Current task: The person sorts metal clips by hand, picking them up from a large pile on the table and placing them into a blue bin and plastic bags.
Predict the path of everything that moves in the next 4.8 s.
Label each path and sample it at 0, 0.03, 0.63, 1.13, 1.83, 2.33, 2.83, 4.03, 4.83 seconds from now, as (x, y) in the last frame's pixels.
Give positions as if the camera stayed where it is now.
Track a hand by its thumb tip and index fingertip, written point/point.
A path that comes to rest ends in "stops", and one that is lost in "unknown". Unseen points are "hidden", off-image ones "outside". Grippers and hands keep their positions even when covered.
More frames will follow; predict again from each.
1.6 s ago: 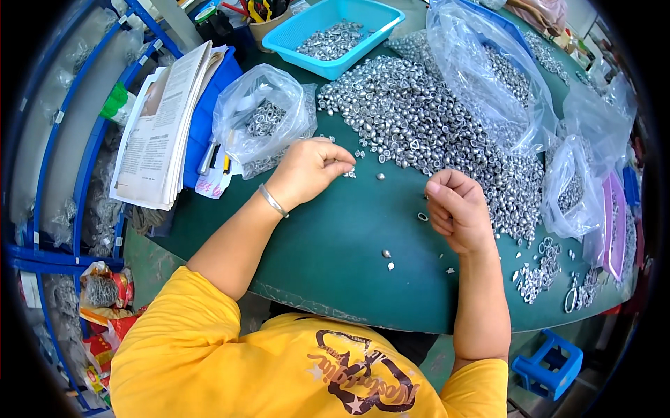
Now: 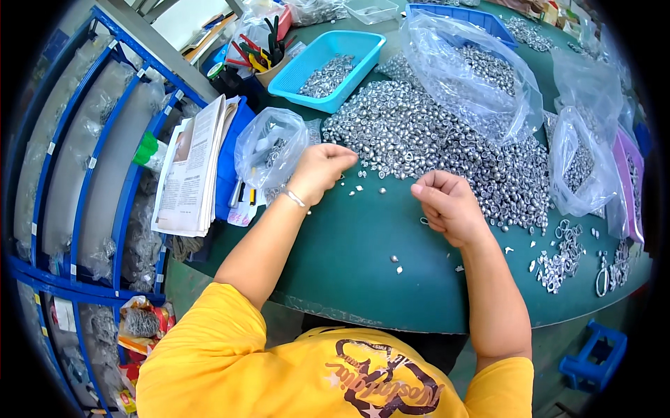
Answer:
left hand: (353, 162)/(353, 161) (356, 166)/(353, 164) (366, 174)/(359, 170) (362, 166)/(357, 162) (347, 135)/(347, 147) (367, 170)/(362, 167) (373, 169)/(369, 166) (473, 188)/(468, 190) (329, 188)/(330, 182)

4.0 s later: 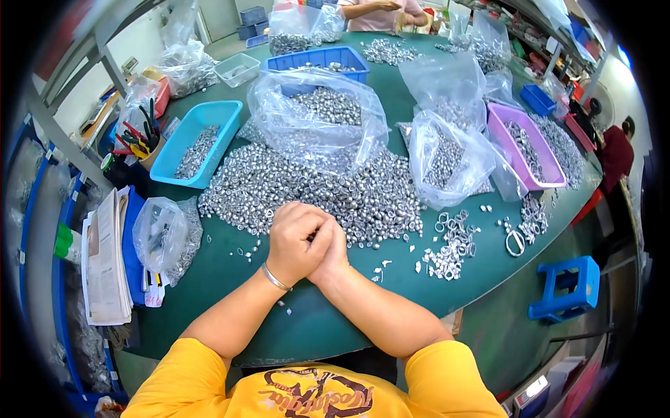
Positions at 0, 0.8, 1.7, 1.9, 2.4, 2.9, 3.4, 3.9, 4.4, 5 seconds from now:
oval metal ring: (302, 263) (302, 263) (306, 261) (296, 263) (256, 253) hidden hidden hidden hidden hidden
left hand: (327, 224)/(324, 227) (213, 258)/(212, 252) (245, 260)/(252, 243) (266, 275)/(261, 257) (240, 257)/(254, 257) (178, 226)/(175, 218) (170, 236)/(166, 234) (206, 249)/(206, 241) (266, 290)/(268, 281) (265, 296)/(262, 289)
right hand: (322, 208)/(305, 210) (481, 136)/(471, 131) (312, 260)/(308, 255) (298, 265)/(295, 260) (263, 255)/(259, 252) (234, 234)/(231, 234) (256, 237)/(247, 234) (286, 234)/(269, 225) (305, 292)/(289, 280) (288, 288)/(282, 285)

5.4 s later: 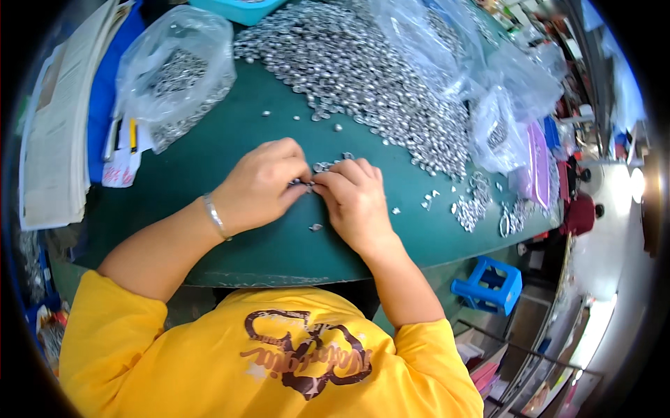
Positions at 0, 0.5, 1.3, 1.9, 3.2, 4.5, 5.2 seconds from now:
small diamond-shaped metal piece: (336, 219) (336, 219) (336, 219) (394, 212) (430, 217) stops
right hand: (321, 188)/(320, 180) (342, 181)/(342, 176) (363, 200)/(361, 193) (400, 212)/(402, 206) (432, 211)/(433, 204) (432, 177)/(434, 170) (447, 201)/(447, 195)

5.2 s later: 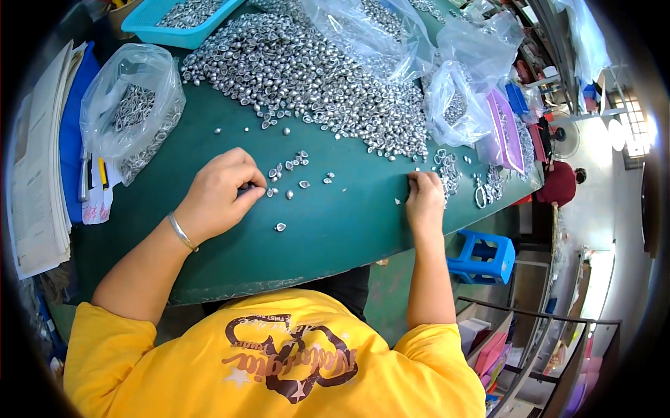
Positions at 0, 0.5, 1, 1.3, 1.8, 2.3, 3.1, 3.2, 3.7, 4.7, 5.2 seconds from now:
batch of silver metal clips: hidden hidden (292, 73) (300, 84) (304, 151) (302, 173) (304, 185) (293, 164) stops
small silver metal clip: hidden hidden hidden hidden hidden hidden hidden (358, 178) (362, 198) (382, 185) (379, 181)
left hand: (255, 190)/(254, 186) (264, 191)/(262, 188) (261, 192)/(260, 187) (261, 190)/(260, 186) (295, 134)/(299, 95) (280, 207)/(280, 156) (300, 211)/(279, 162) (306, 202)/(293, 162) (348, 205)/(350, 184) (335, 182)/(338, 174) (367, 180)/(366, 176)
right hand: (413, 181)/(412, 176) (416, 184)/(414, 178) (291, 13)/(285, 1) (285, 94)/(283, 67) (320, 182)/(320, 142) (281, 247)/(283, 188) (366, 165)/(366, 158) (362, 180)/(364, 171) (360, 200)/(376, 184) (386, 182)/(380, 177) (382, 182)/(376, 173)

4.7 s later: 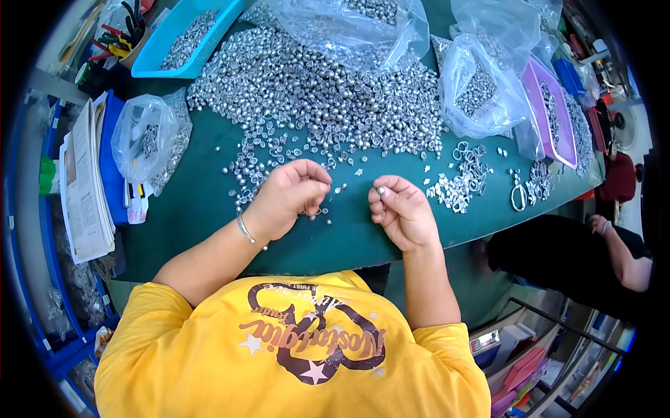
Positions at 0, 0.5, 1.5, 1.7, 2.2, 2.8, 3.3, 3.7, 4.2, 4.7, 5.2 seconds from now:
batch of silver metal clips: (256, 176) (256, 176) (256, 176) (256, 176) (254, 193) (213, 204) stops
small silver metal clip: hidden hidden hidden hidden (225, 171) (250, 203) (242, 210) hidden hidden hidden hidden
left hand: (323, 190)/(327, 182) (365, 186)/(365, 181) (199, 66)/(210, 60) (236, 105)/(249, 93) (217, 170)/(227, 163) (242, 206)/(252, 196) (231, 206)/(239, 203) (244, 177)/(241, 172) (246, 188)/(243, 181) (236, 196)/(237, 188) (205, 176)/(209, 172)
right hand: (385, 189)/(378, 182) (384, 188)/(379, 177) (361, 201)/(359, 196) (339, 204)/(337, 188) (308, 204)/(296, 165) (272, 173)/(268, 167) (282, 194)/(276, 188) (269, 181)/(266, 177) (262, 172)/(257, 167) (265, 175)/(258, 174) (263, 162)/(263, 166)

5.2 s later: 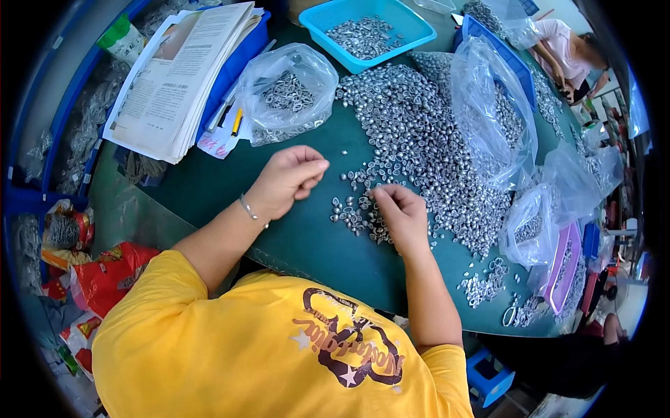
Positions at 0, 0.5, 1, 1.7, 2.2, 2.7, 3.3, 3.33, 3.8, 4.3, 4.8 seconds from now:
left hand: (324, 166)/(327, 164) (339, 178)/(340, 171) (350, 187)/(355, 176) (338, 183)/(345, 183) (332, 183)/(343, 178) (336, 185)/(343, 181) (358, 181)/(355, 178) (357, 181)/(354, 177) (358, 181)/(355, 175) (345, 173)/(354, 174) (339, 174)/(347, 174)
right hand: (379, 190)/(374, 191) (364, 174)/(361, 175) (395, 183)/(390, 183) (362, 183)/(358, 179) (384, 176)/(383, 171) (388, 188)/(381, 187) (375, 179)/(375, 177) (376, 179)/(374, 177) (382, 181)/(379, 181) (386, 185)/(382, 180) (376, 171)/(372, 164)

